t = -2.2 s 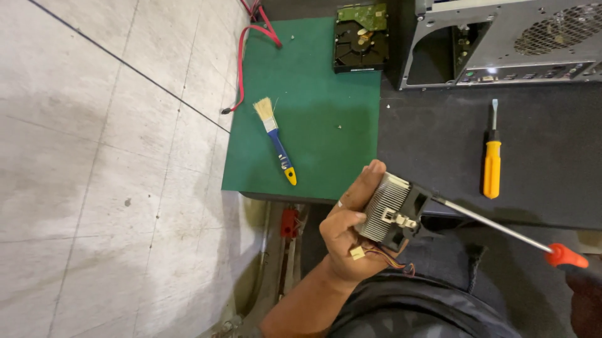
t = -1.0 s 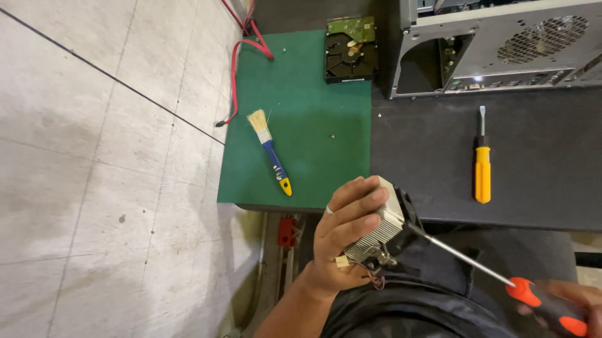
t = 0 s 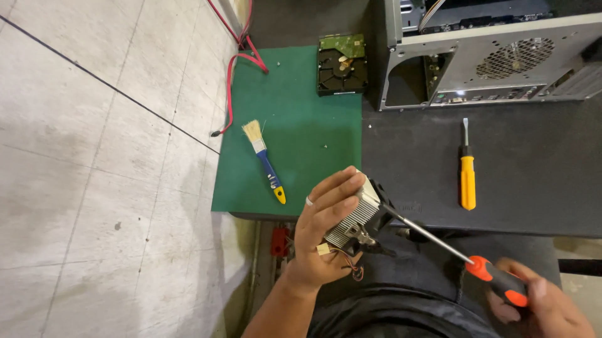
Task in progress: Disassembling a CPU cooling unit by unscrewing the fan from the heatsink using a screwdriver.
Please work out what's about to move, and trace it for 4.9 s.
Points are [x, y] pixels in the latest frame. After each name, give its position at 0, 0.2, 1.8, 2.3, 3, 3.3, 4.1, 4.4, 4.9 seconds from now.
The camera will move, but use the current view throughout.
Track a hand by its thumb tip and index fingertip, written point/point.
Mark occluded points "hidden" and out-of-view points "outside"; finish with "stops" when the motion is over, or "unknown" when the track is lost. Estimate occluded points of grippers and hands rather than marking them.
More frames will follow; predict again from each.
CPU cooler with black fan and aluminum heatsink: [362, 216] [350, 209] [364, 217] [361, 214] [344, 214] [348, 210] [362, 194] [363, 194] [399, 238]
long screwdriver with orange and black handle: [461, 257] [455, 253] hidden [462, 262] [453, 279] [463, 256] [468, 251] [466, 247] [419, 182]
left hand: [361, 253]/[356, 202] [357, 247]/[347, 197] [376, 236]/[368, 194] [371, 230]/[359, 189] [353, 232]/[339, 193] [365, 231]/[345, 183] [378, 211]/[354, 185] [376, 212]/[355, 187] [396, 223]/[400, 212]
right hand: [533, 279]/[501, 308] [520, 279]/[481, 273] unknown

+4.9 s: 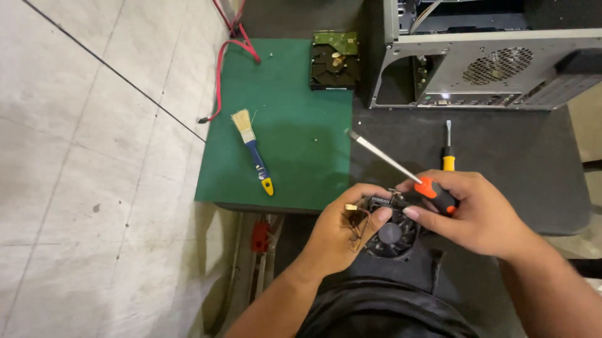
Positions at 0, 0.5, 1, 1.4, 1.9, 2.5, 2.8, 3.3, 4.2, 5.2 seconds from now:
CPU cooler with black fan and aluminum heatsink: [389, 228] [390, 233] [396, 222] [411, 221] [416, 218] [322, 152] [322, 153] [319, 157] [312, 161] [318, 163]
long screwdriver with orange and black handle: [410, 176] [394, 195] [405, 156] [410, 150] [421, 141] [451, 215] [422, 229] [420, 230] [402, 237] [416, 232]
left hand: [388, 213]/[391, 202] [381, 202]/[385, 195] [382, 185]/[399, 211] [386, 190]/[404, 215] [392, 190]/[412, 211] [328, 173]/[293, 137] [330, 175]/[292, 134] [325, 181]/[287, 142] [321, 182]/[280, 152] [325, 184]/[287, 155]
right hand: [408, 213]/[401, 194] [412, 205]/[423, 204] [403, 184]/[421, 196] [405, 182]/[412, 196] [411, 177]/[416, 185] [470, 249]/[459, 207] [449, 260]/[434, 224] [442, 261]/[431, 227] [431, 269]/[414, 234] [444, 270]/[429, 235]

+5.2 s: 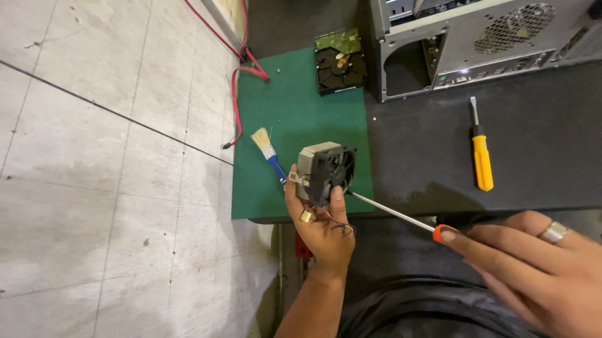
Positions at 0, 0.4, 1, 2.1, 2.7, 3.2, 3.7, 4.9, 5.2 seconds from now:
CPU cooler with black fan and aluminum heatsink: [325, 173] [319, 177] [319, 172] [318, 173] [322, 170] [331, 168] [329, 170] [367, 171] [373, 169]
long screwdriver with orange and black handle: [435, 230] [445, 232] [448, 227] [448, 222] [444, 212] [446, 219] [440, 210] [583, 213] outside
left hand: [335, 193]/[295, 170] [331, 197]/[287, 180] [333, 190]/[291, 175] [332, 188]/[289, 174] [334, 182]/[295, 169] [334, 179]/[302, 164] [334, 183]/[301, 169] [332, 157]/[364, 175] [345, 157]/[368, 165]
right hand: [472, 268]/[448, 232] [514, 266]/[471, 217] [501, 269]/[493, 225] [506, 263]/[509, 212] [484, 248]/[479, 187] [513, 255]/[508, 275] [479, 266]/[480, 188] unknown

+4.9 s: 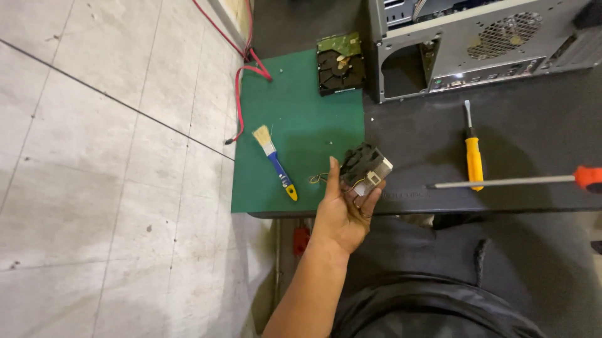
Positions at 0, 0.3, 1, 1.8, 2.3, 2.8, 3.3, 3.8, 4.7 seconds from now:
CPU cooler with black fan and aluminum heatsink: [365, 170] [370, 168] [382, 153] [396, 166] [403, 166] [425, 165] [425, 166] [428, 176] [416, 173]
long screwdriver with orange and black handle: [571, 216] [596, 218] [418, 205] [470, 208] [488, 213] [491, 195] [480, 203] [483, 201] [505, 201]
left hand: [332, 156]/[361, 174] [343, 155]/[366, 165] [384, 192]/[374, 142] [385, 164]/[401, 164] [397, 171]/[410, 168] [414, 177]/[415, 149] [418, 181]/[421, 155] [412, 171]/[426, 165] [408, 198]/[402, 150]

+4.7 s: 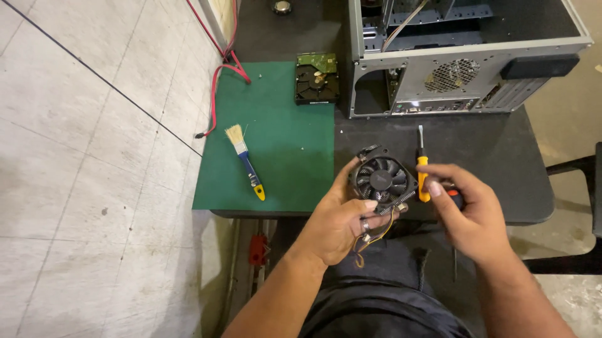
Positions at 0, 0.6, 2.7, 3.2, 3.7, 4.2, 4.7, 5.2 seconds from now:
CPU cooler with black fan and aluminum heatsink: [382, 181] [382, 194] [337, 185] [335, 182] [347, 184] [348, 191] [349, 191] [337, 201]
long screwdriver with orange and black handle: [452, 211] [458, 216] hidden [465, 187] [514, 195] [504, 196] [490, 199] [467, 229]
left hand: [374, 203]/[371, 161] [366, 191]/[388, 188] [356, 209]/[310, 169] [353, 203]/[314, 171] [346, 202]/[325, 172] [351, 205]/[329, 178] [352, 205]/[330, 177] [354, 211]/[314, 206]
right hand: [430, 187]/[418, 173] [447, 182]/[429, 180] unknown

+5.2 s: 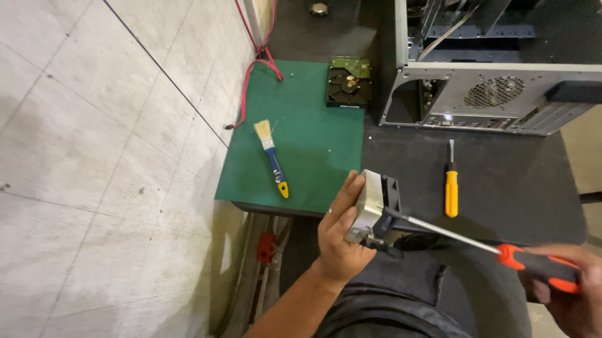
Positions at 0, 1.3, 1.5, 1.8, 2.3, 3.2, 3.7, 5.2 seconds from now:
CPU cooler with black fan and aluminum heatsink: [375, 208] [371, 208] [371, 207] [370, 206] [369, 206] [366, 200] [366, 193] [365, 181]
long screwdriver with orange and black handle: [499, 252] [503, 270] [503, 266] [503, 260] [505, 253] [498, 242] [490, 227] [482, 232]
left hand: [389, 221]/[355, 211] [384, 230]/[345, 205] [380, 226]/[343, 206] [379, 219]/[345, 205] [378, 214]/[341, 202] [376, 205]/[341, 197] [372, 200]/[341, 187] [371, 201]/[340, 169]
right hand: [591, 269]/[530, 252] [532, 304]/[532, 295] [534, 286]/[519, 294] [577, 284]/[524, 291] [531, 273]/[542, 273] [565, 247]/[541, 234] [544, 265]/[541, 225] [534, 252]/[523, 232]

